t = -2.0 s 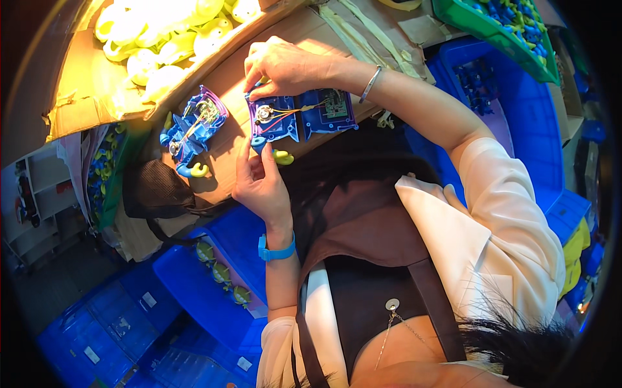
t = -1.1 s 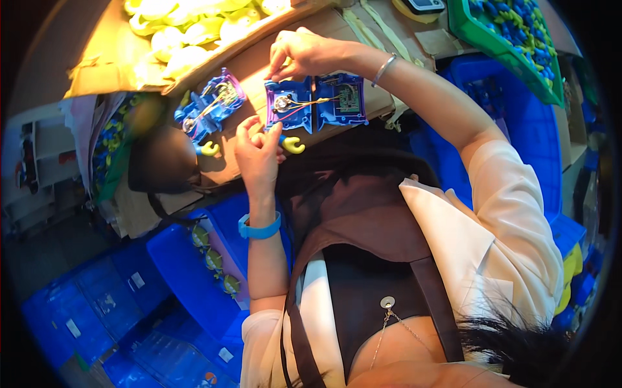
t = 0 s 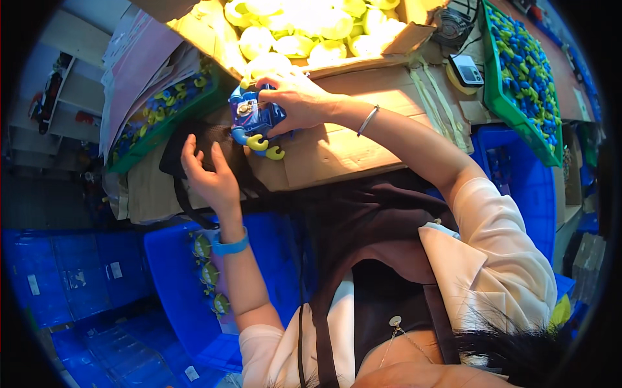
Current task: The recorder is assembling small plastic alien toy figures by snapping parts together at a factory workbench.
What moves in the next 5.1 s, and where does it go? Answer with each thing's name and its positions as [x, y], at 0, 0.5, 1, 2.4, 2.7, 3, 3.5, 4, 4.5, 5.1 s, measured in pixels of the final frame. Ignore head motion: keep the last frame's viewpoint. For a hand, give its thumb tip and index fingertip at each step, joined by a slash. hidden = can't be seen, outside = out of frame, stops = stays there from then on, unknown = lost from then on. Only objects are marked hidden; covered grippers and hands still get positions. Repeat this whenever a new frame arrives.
open blue toy body shell with wires: hidden hidden hidden [491, 182] [487, 183] [494, 194] [412, 144] [391, 129] stops
blue toy arm with green hand: [249, 141] [264, 146] stops
blue toy arm with green hand: [245, 82] [242, 88] [235, 92] stops
blue toy arm with green hand: hidden hidden hidden [307, 141] [306, 143] [305, 139] [311, 143] [318, 147] stops
left hand: [216, 141]/[195, 134] [205, 77]/[194, 81] [188, 79]/[184, 79] [304, 139]/[295, 134] [304, 140]/[294, 134] [301, 139]/[294, 133] [377, 169]/[391, 135] [382, 159]/[394, 111] [392, 162]/[399, 114] [391, 140]/[385, 135]
right hand: [274, 133]/[267, 106] [285, 140]/[263, 107] [516, 67]/[516, 63] [481, 180]/[494, 183] [472, 182]/[491, 185] [481, 198]/[496, 197] [442, 158]/[421, 137] [412, 154]/[408, 138] [409, 166]/[409, 160] [397, 138]/[396, 114]

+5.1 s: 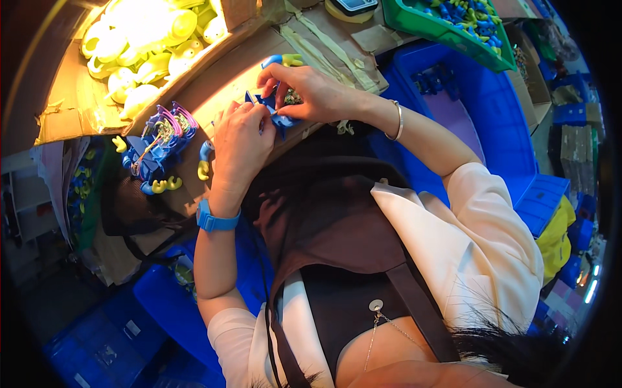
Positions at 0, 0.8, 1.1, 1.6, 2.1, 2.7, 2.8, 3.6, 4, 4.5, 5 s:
open blue toy body shell with wires: [271, 111] [268, 119] [263, 120] [268, 113] [272, 112] [274, 112] [274, 112] [289, 114] [283, 109] [265, 109] [260, 115]
blue toy arm with green hand: [282, 61] [282, 61] [282, 61] [282, 61] [276, 61] [252, 75] [241, 80] [236, 90] stops
blue toy arm with green hand: [205, 160] [205, 160] [205, 160] [205, 160] [205, 160] [205, 160] [205, 160] [205, 160] [205, 160] [211, 150] [241, 154]
left hand: [275, 119]/[268, 116] [268, 115]/[264, 111] [265, 114]/[264, 109] [274, 115]/[266, 118] [273, 118]/[264, 116] [257, 120]/[245, 109] [247, 130]/[231, 117] [258, 133]/[242, 116] [252, 133]/[235, 116] [211, 155]/[203, 145] [233, 150]/[222, 145]
right hand: [280, 114]/[267, 89] [270, 107]/[272, 102] [273, 108]/[271, 96] [281, 65]/[280, 52] [279, 64]/[275, 55] [260, 76]/[240, 74] [248, 80]/[231, 79] [228, 100]/[225, 94] [227, 101]/[225, 88] [253, 144]/[241, 94] [249, 140]/[243, 97]

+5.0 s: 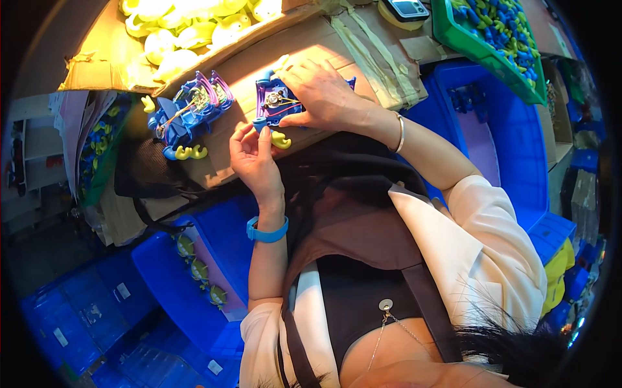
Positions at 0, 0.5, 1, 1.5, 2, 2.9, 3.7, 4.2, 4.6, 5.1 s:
open blue toy body shell with wires: [292, 101] [290, 103] [289, 104] [297, 90] [183, 98] [174, 114] [178, 100] stops
open blue toy body shell with wires: hidden hidden hidden hidden hidden hidden [460, 107] [470, 121] [392, 106] [304, 94]
blue toy arm with green hand: [275, 70] [275, 69] [273, 69] [272, 65] [136, 94] hidden hidden hidden hidden hidden
blue toy arm with green hand: [272, 135] [276, 138] [274, 142] [281, 130] [171, 140] [160, 149] [160, 143] stops
left hand: [267, 128]/[256, 122] [270, 129]/[259, 126] [269, 127]/[251, 123] [264, 136]/[240, 128] [132, 171]/[122, 167] [111, 119]/[105, 113] [109, 210]/[104, 208] [149, 243]/[136, 229] [332, 150]/[372, 82] [302, 120]/[284, 79]
right hand: [285, 122]/[286, 78] [286, 124]/[285, 80] [289, 127]/[284, 83] [303, 117]/[284, 72] [179, 131]/[147, 95] [194, 133]/[168, 102] [453, 106]/[468, 107] [471, 137]/[474, 125] [424, 103]/[403, 93] [338, 95]/[313, 90]

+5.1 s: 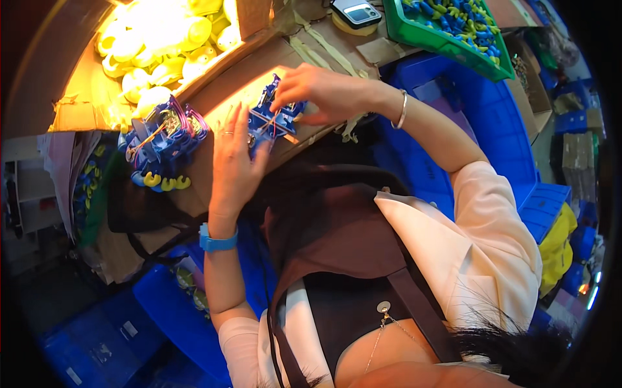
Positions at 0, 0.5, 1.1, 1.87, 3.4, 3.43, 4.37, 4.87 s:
open blue toy body shell with wires: [271, 116] [280, 116] [281, 137] [279, 120] [267, 128] [267, 127] [261, 120] [279, 130]
left hand: [273, 142]/[251, 105] [284, 140]/[279, 107] [273, 152]/[280, 124] [289, 124]/[286, 129] [267, 120]/[263, 102] [267, 120]/[263, 102] [269, 118]/[260, 120] [281, 123]/[276, 115]
right hand: [304, 112]/[279, 111] [315, 138]/[311, 134] [312, 148]/[286, 115] [289, 104]/[286, 95] [273, 114]/[267, 109] [272, 114]/[267, 107] [292, 102]/[287, 88] [430, 5]/outside

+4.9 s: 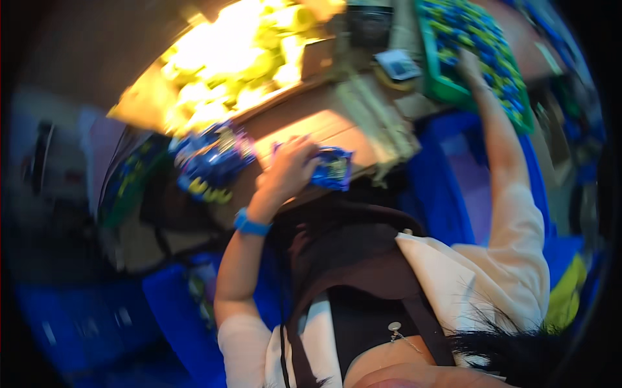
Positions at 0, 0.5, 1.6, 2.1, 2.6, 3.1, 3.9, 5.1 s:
open blue toy body shell with wires: [316, 166] [325, 163] [315, 167] [311, 172] [312, 175] [308, 171] [302, 158] [353, 100]
blue toy arm with green hand: hidden [454, 51] [276, 138] [276, 143] [279, 138] [275, 137] [279, 133] [333, 83]
blue toy arm with green hand: hidden hidden [233, 221] [281, 197] [288, 193] [292, 198] [292, 189] [354, 127]
left hand: [320, 160]/[317, 152] [138, 168]/[134, 170] [218, 219]/[216, 209] [274, 194]/[269, 190] [279, 191]/[273, 194] [278, 187]/[272, 193] [282, 173]/[274, 167] [298, 165]/[288, 153]
right hand: [459, 56]/[457, 50] [441, 54]/[438, 46] [282, 142]/[277, 139] [278, 149]/[275, 149] [280, 151]/[276, 150] [277, 142]/[271, 141] [318, 178]/[293, 133] [436, 149]/[440, 142]

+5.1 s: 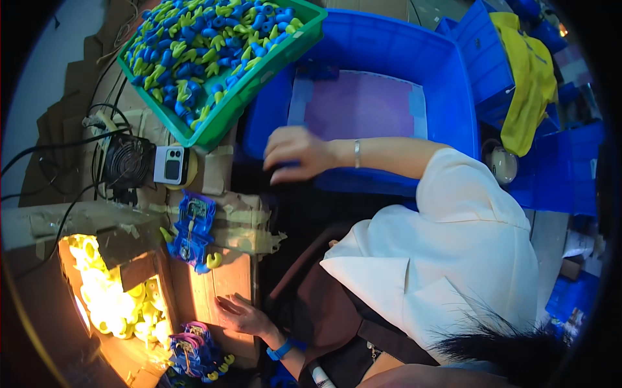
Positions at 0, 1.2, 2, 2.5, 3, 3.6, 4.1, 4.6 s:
open blue toy body shell with wires: [317, 71] [329, 101] [232, 371] [231, 361] outside [226, 366] [224, 380] [227, 376]
left hand: [230, 298]/[216, 299] [230, 297]/[219, 296] [259, 318]/[228, 323] [249, 306]/[215, 317] [257, 319]/[218, 332] [259, 297]/[216, 299] [250, 316]/[223, 309] [232, 308]/[233, 307]
right hand: [278, 173]/[273, 164] [347, 105]/[340, 100] [239, 295]/[233, 295] [224, 285]/[220, 288] [239, 303]/[224, 309] [279, 293]/[269, 300] [248, 301]/[200, 319] [249, 300]/[201, 321]

